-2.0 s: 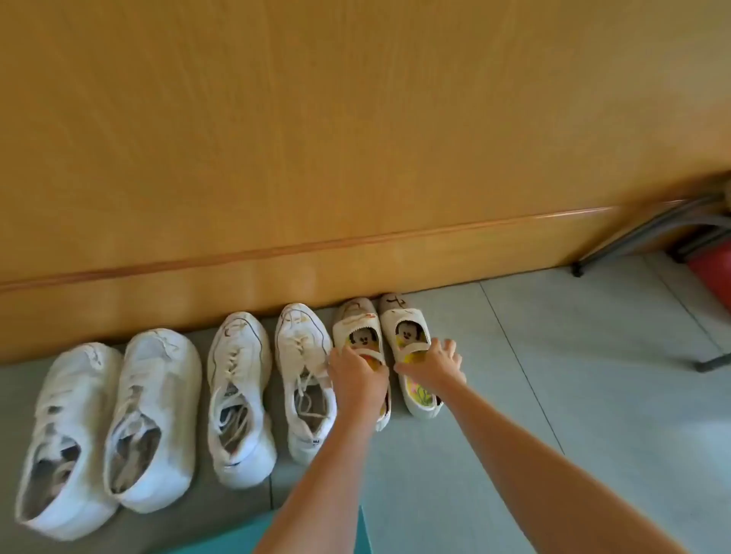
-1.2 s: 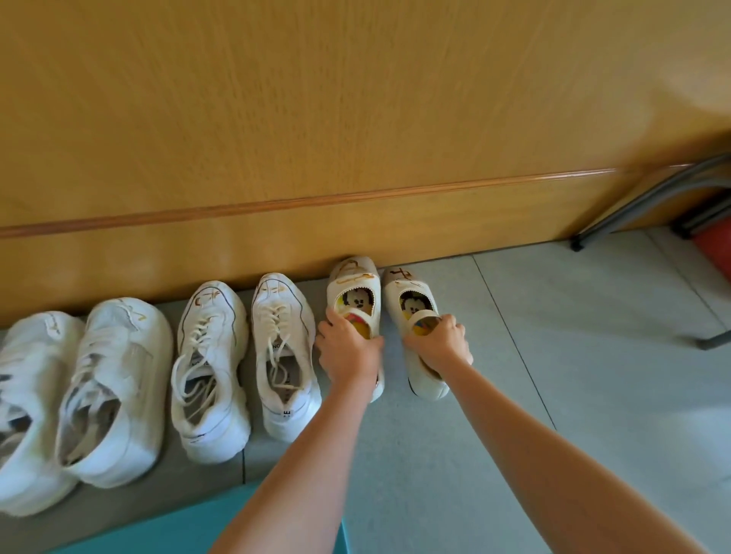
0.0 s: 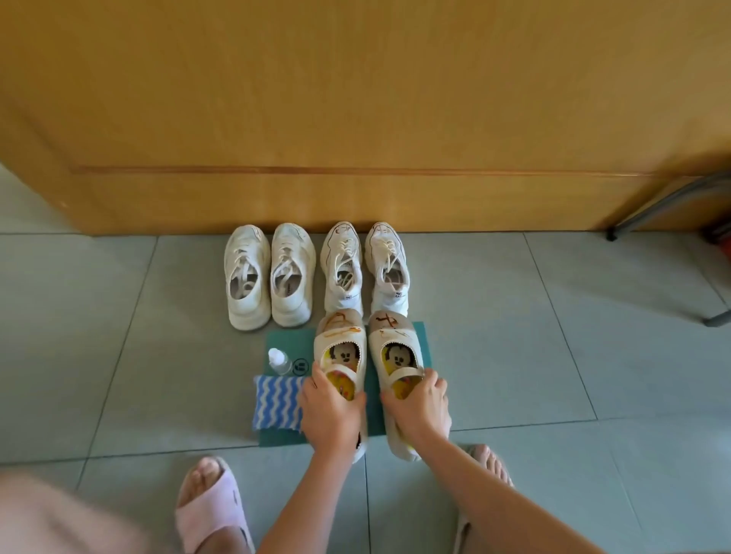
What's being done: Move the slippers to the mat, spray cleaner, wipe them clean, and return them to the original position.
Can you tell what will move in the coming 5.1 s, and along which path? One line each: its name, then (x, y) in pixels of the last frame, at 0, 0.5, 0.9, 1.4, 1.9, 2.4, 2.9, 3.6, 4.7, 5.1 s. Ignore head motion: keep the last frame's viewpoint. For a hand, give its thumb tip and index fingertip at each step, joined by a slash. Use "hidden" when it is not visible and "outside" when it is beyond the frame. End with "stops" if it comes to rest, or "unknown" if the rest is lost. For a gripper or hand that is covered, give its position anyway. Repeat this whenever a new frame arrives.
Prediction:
small clear spray bottle: (280, 362) (280, 362) (280, 362) (280, 361) (348, 303) (412, 306) (420, 302) (428, 306) (414, 308) (414, 309)
blue and white wavy cloth: (280, 403) (280, 403) (288, 401) (290, 401) (290, 401) (266, 367) (272, 362) stops
left hand: (364, 386)/(311, 363) (365, 378)/(313, 362) (265, 384)/(254, 380) (270, 393)/(254, 390) (284, 391)/(262, 386) (259, 355)/(255, 369) (262, 352)/(258, 358) stops
right hand: (384, 386)/(423, 371) (378, 379)/(426, 366) (309, 363)/(311, 324) (279, 368)/(273, 346) (344, 297)/(330, 291) (424, 265)/(393, 300) (424, 266)/(404, 297) (428, 269)/(413, 303) (396, 288)/(402, 314) (401, 306)/(405, 318)

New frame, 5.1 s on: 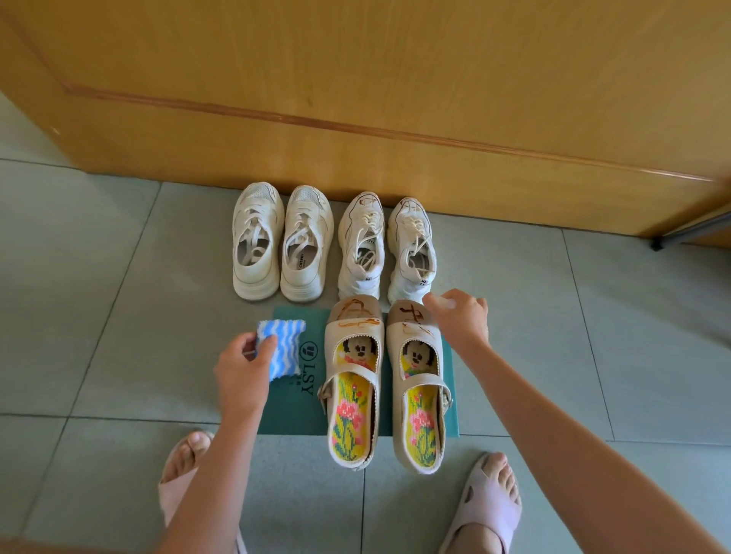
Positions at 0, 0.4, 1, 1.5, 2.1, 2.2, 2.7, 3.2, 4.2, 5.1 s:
small clear spray bottle: (444, 304) (446, 303) (429, 313) (442, 324) (451, 329) (456, 329) (453, 316) (424, 299) (372, 293) (291, 318)
blue and white wavy cloth: (280, 347) (281, 349) (281, 350) (280, 351) (280, 351) (281, 351) (282, 351) (281, 352) (276, 348) (236, 337)
left hand: (271, 335)/(264, 337) (272, 338)/(267, 340) (271, 339)/(265, 344) (270, 340)/(264, 342) (270, 341)/(266, 349) (270, 341)/(266, 348) (271, 341)/(267, 351) (270, 341)/(266, 349) (267, 337)/(263, 345) (223, 322)/(224, 334)
right hand: (430, 299)/(433, 312) (429, 293)/(433, 300) (407, 299)/(418, 315) (416, 300)/(437, 327) (417, 302)/(437, 334) (419, 301)/(431, 319) (428, 281)/(435, 319) (397, 281)/(416, 310) (356, 276)/(381, 303) (283, 326)/(281, 307)

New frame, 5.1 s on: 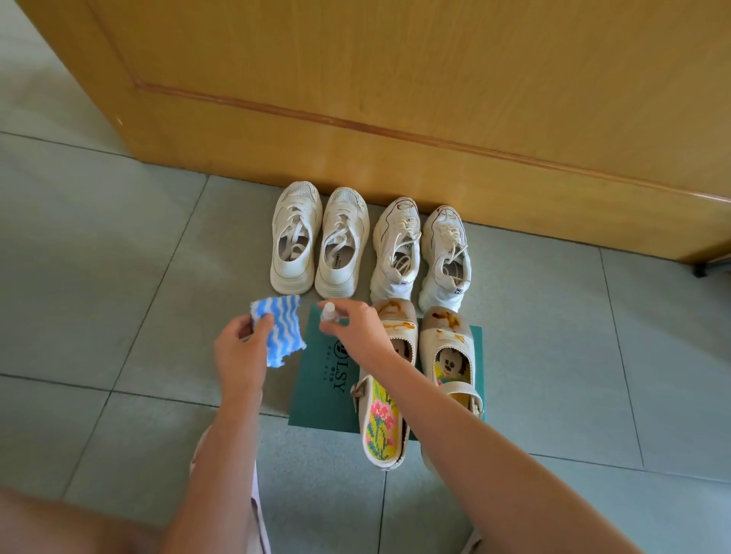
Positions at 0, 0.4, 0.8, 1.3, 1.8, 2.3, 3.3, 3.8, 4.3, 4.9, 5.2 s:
blue and white wavy cloth: (279, 329) (288, 301) (399, 286) (428, 304) (425, 319) (444, 319) (472, 310) (458, 318) (462, 348) (431, 303) (428, 320)
left hand: (268, 314)/(268, 325) (277, 283)/(275, 289) (384, 265)/(387, 266) (397, 283)/(421, 288) (416, 300)/(425, 300) (420, 303)/(426, 300) (482, 383)/(430, 349) (487, 379)/(429, 355) (471, 384)/(428, 352) stops
right hand: (322, 323)/(321, 304) (355, 304)/(354, 273) (418, 268)/(417, 271) (440, 285)/(430, 293) (440, 295)/(437, 293) (451, 307)/(449, 304) (468, 295)/(474, 293) (456, 313)/(450, 304) (460, 348)/(453, 340) (437, 294)/(429, 293) (433, 315)/(424, 315)

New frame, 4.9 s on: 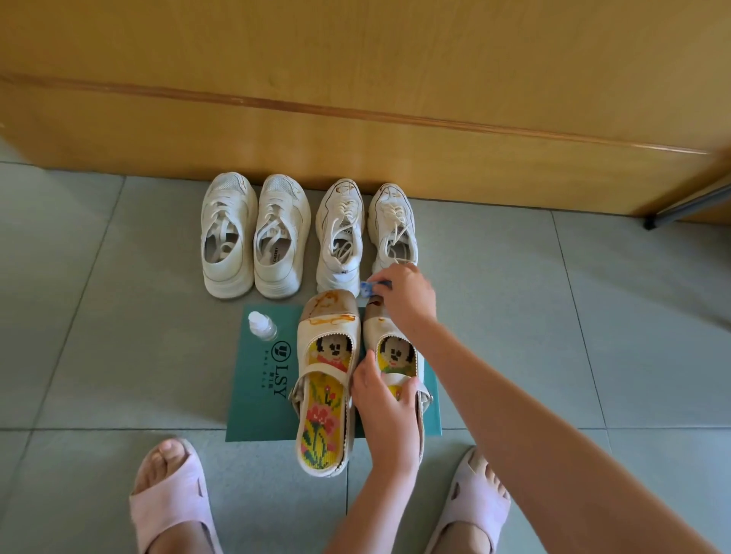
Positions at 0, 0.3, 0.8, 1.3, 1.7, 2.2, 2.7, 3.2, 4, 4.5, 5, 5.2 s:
blue and white wavy cloth: (372, 290) (369, 309) (396, 330) (390, 294) (411, 336) (421, 315) (427, 322) (420, 322) (404, 297) (379, 334) (401, 290) (391, 296)
right hand: (378, 280)/(370, 279) (372, 303)/(364, 304) (404, 325)/(392, 324) (394, 291)/(386, 284) (414, 329)/(406, 319) (423, 301)/(424, 295) (438, 313)/(445, 292) (436, 320)/(416, 299) (405, 298)/(403, 278) (393, 337)/(372, 316) (409, 293)/(405, 277) (395, 296)/(390, 278)

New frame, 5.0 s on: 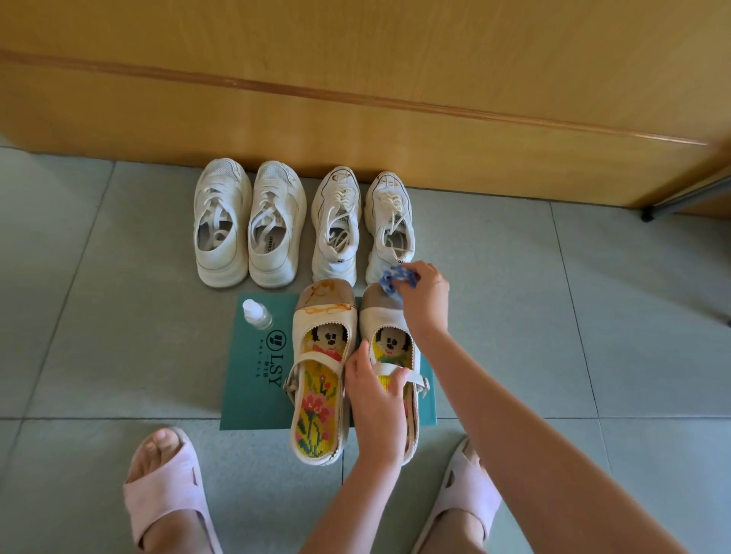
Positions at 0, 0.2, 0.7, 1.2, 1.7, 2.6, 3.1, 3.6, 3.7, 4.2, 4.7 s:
blue and white wavy cloth: (397, 280) (387, 285) (382, 300) (378, 281) (404, 284) (391, 278) (363, 284) (416, 294) (424, 307) (420, 317) (428, 357)
right hand: (405, 282)/(402, 266) (391, 286)/(386, 267) (373, 306)/(374, 294) (376, 283)/(368, 269) (403, 284)/(399, 271) (391, 276)/(385, 264) (360, 282)/(353, 270) (414, 289)/(415, 284) (421, 303)/(425, 301) (419, 313)/(416, 304) (429, 350)/(435, 348)

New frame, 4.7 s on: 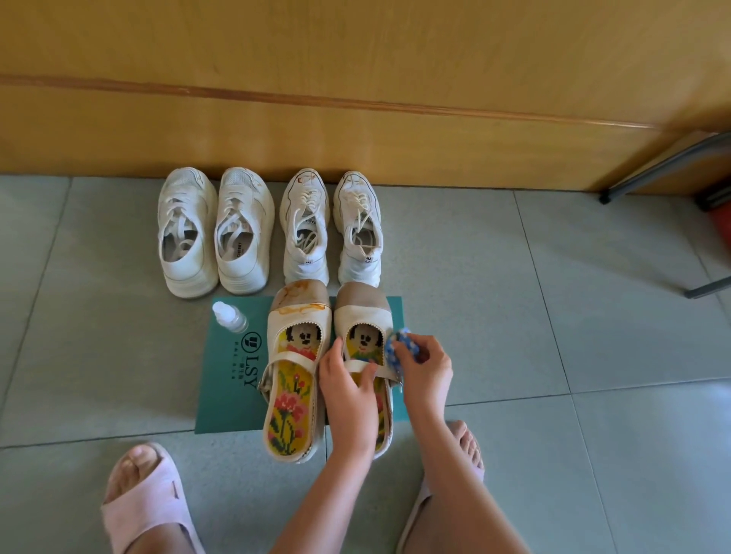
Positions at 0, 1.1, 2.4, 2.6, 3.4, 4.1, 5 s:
cream Mickey Mouse slipper: (364, 366) (364, 368) (371, 367) (376, 368) stops
blue and white wavy cloth: (400, 348) (406, 368) (310, 295) (344, 270) (361, 341) (382, 317) (348, 273)
left hand: (373, 360)/(339, 334) (376, 360)/(338, 332) (317, 284)/(305, 269) (360, 263)/(353, 245) (371, 340)/(365, 326) (386, 315)/(386, 301) (357, 268)/(354, 261)
right hand: (400, 342)/(405, 340) (406, 360)/(412, 356) (351, 361)/(387, 323) (361, 361)/(392, 325) (372, 360)/(394, 331) stops

